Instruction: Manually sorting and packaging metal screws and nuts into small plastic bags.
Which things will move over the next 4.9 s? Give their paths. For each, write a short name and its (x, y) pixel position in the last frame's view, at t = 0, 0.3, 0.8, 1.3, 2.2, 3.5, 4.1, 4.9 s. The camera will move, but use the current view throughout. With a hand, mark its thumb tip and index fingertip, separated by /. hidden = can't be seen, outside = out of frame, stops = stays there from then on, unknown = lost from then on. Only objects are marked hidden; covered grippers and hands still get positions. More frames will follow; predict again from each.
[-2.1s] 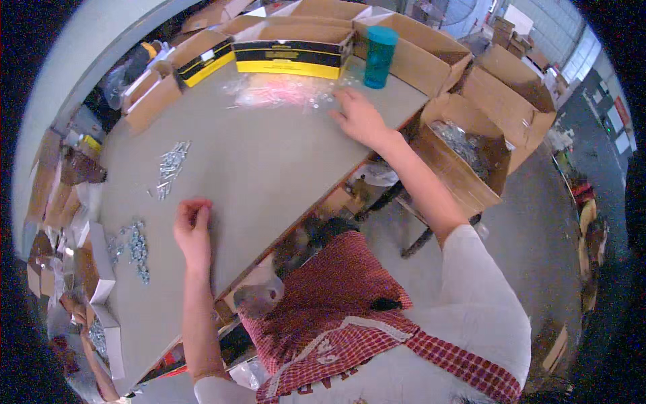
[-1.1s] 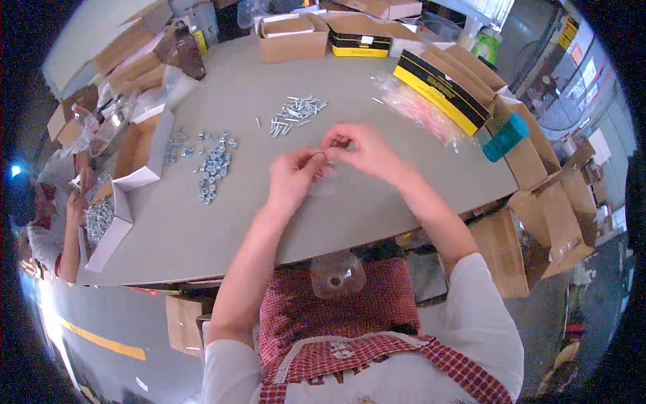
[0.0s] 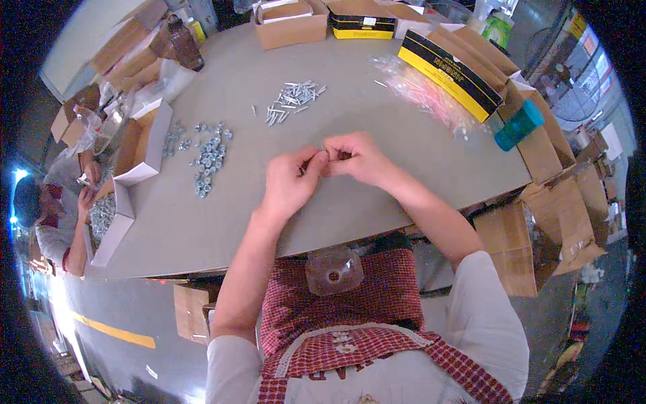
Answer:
small clear zip bag: (323, 165) (323, 173) (324, 170) (310, 152) (256, 188) hidden hidden hidden
left hand: (323, 158)/(319, 161) (318, 155)/(320, 162) (317, 161)/(313, 163) (297, 148)/(299, 154) (252, 195)/(247, 187) (351, 276)/(340, 269) (367, 264)/(352, 260) (368, 264)/(353, 252)
right hand: (323, 171)/(334, 164) (323, 165)/(337, 168) (325, 166)/(331, 166) (326, 166)/(321, 156) (286, 183)/(264, 178) (312, 221)/(298, 192) (252, 239)/(240, 200) (239, 184)/(241, 173)

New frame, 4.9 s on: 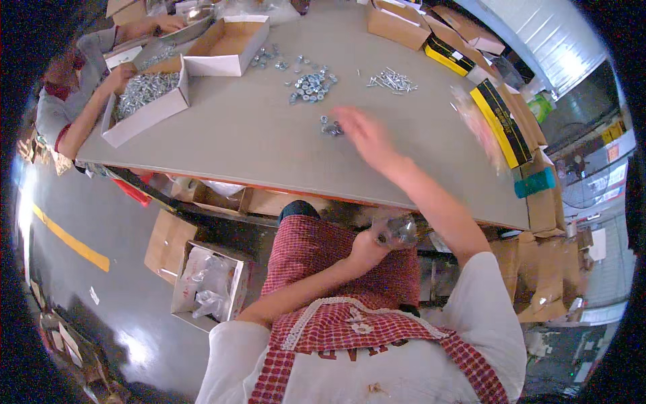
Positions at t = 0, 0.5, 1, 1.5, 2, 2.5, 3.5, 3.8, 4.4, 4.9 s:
small clear zip bag: hidden hidden hidden hidden (344, 249) (388, 224) hidden hidden hidden hidden
small clear zip bag: hidden hidden hidden hidden hidden hidden hidden (499, 172) (432, 171) (403, 204)
small bunch of silver nuts: (331, 127) (328, 134) (391, 223) hidden hidden hidden hidden hidden hidden hidden
left hand: (401, 241)/(388, 228) (399, 242)/(386, 234) (389, 230)/(380, 218) (390, 238)/(377, 222) (363, 265)/(367, 239) (379, 208)/(380, 202) (405, 151)/(404, 150) (392, 149)/(392, 146) (427, 164)/(432, 168) (403, 189)/(401, 184)
right hand: (341, 121)/(335, 115) (336, 149)/(324, 133) (427, 220)/(417, 212) (294, 206)/(287, 170) (365, 252)/(356, 247) (403, 219)/(407, 211) (526, 235)/(523, 230) (490, 173)/(494, 172) (435, 193)/(439, 186) (419, 203)/(420, 199)

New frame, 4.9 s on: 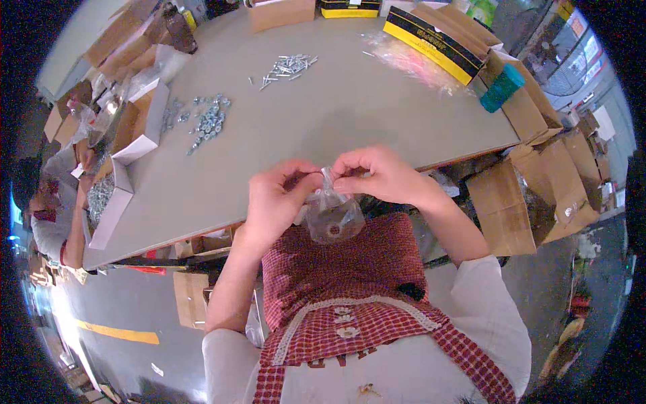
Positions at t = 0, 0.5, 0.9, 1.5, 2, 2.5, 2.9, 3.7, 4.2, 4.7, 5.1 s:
small clear zip bag: (323, 194) (334, 202) (338, 208) (336, 213) (326, 219) (311, 218) (308, 170) (270, 171) (266, 190) (263, 213) hidden
left hand: (317, 179)/(316, 174) (328, 188)/(323, 194) (328, 199)/(331, 206) (327, 204)/(331, 210) (316, 210)/(314, 216) (294, 197)/(297, 207) (286, 154)/(301, 161) (264, 175)/(256, 163) (292, 167)/(277, 142) (280, 207)/(270, 204) (348, 244)/(337, 234)
right hand: (339, 186)/(339, 180) (325, 205)/(333, 196) (335, 209)/(350, 209) (331, 212)/(346, 212) (328, 220)/(331, 211) (331, 221)/(317, 213) (333, 178)/(327, 171) (277, 105)/(271, 94) (315, 116)/(307, 91) (338, 130)/(332, 104) (332, 127)/(303, 108)

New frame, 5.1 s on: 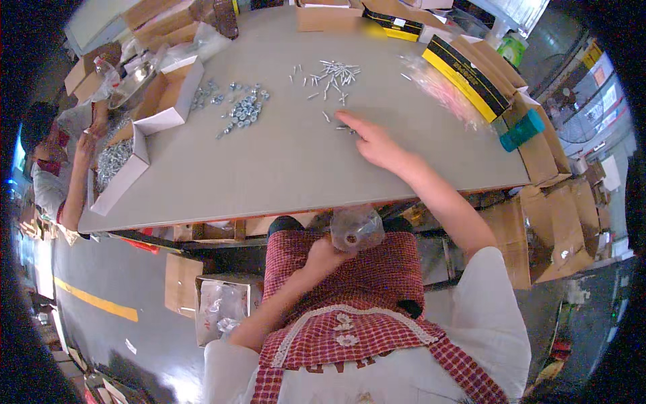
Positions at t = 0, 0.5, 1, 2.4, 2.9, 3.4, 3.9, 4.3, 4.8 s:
small clear zip bag: hidden hidden hidden hidden hidden hidden hidden (307, 263) (359, 224)
small bunch of silver screws: (345, 128) (339, 138) (352, 239) hidden hidden hidden hidden hidden hidden
small bunch of silver nuts: hidden hidden hidden hidden (346, 161) (356, 228) hidden hidden hidden
left hand: (357, 254)/(347, 243) (374, 241)/(360, 229) (376, 243)/(368, 232) (379, 239)/(366, 227) (376, 238)/(364, 233) (367, 230)/(356, 225) (342, 250)/(338, 240) (276, 230)/(315, 211) (341, 210)/(341, 199)
right hand: (362, 138)/(338, 115) (331, 139)/(318, 111) (370, 212)/(363, 228) (280, 151)/(273, 124) (351, 131)/(330, 146) (381, 217)/(376, 231) (374, 246)/(356, 232) (324, 268)/(322, 259) (368, 217)/(374, 208)

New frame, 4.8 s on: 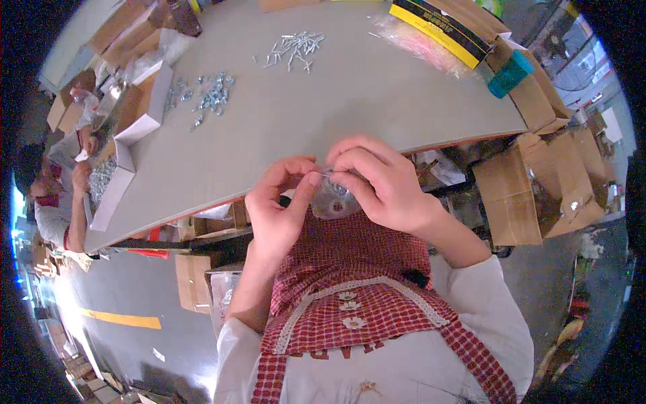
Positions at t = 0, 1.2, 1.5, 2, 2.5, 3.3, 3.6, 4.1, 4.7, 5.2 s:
small clear zip bag: hidden hidden (456, 84) (383, 128) (340, 163) (352, 188) (349, 186) (324, 177) (297, 128) (270, 143)
left hand: (312, 177)/(310, 165) (341, 123)/(340, 117) (337, 125)/(336, 120) (371, 126)/(373, 127) (331, 152)/(327, 152) (347, 175)/(348, 183) (345, 183)/(345, 188) (305, 154)/(310, 168) (278, 120)/(273, 119) (272, 139)/(264, 136)
right hand: (339, 179)/(343, 169) (482, 126)/(485, 120) (458, 92)/(460, 90) (395, 135)/(399, 124) (356, 168)/(360, 169) (349, 192)/(359, 189) (352, 186)/(363, 186) (348, 178)/(338, 170) (341, 160)/(320, 139) (300, 86)/(289, 76)

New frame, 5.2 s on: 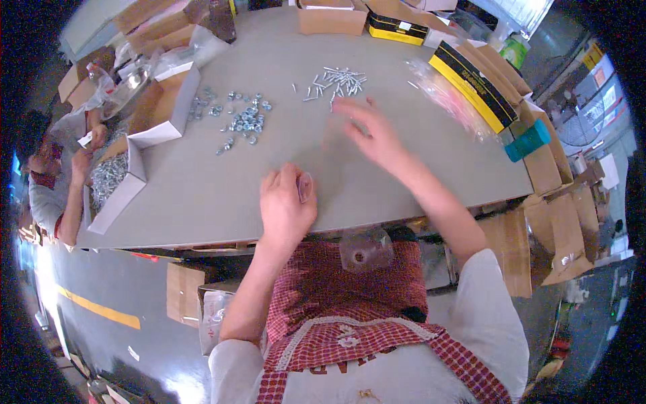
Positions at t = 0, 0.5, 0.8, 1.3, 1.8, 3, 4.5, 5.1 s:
small clear zip bag: (304, 187) (293, 180) (285, 186) (280, 264) hidden hidden (346, 267) (344, 273)
small bunch of silver screws: hidden hidden (337, 111) (328, 128) (351, 189) hidden hidden hidden
small bunch of silver nuts: hidden hidden hidden hidden hidden (282, 144) (370, 251) hidden
left hand: (306, 183)/(300, 178) (320, 186)/(306, 166) (306, 179)/(293, 174) (306, 251)/(294, 252) (373, 252)/(362, 237) (379, 249)/(364, 226) (365, 264)/(359, 249) (349, 279)/(348, 252)
right hand: (341, 132)/(331, 118) (338, 135)/(348, 104) (335, 131)/(342, 107) (337, 142)/(331, 121) (345, 146)/(346, 190) (284, 158)/(280, 136) (390, 253)/(380, 253) (354, 282)/(357, 273)

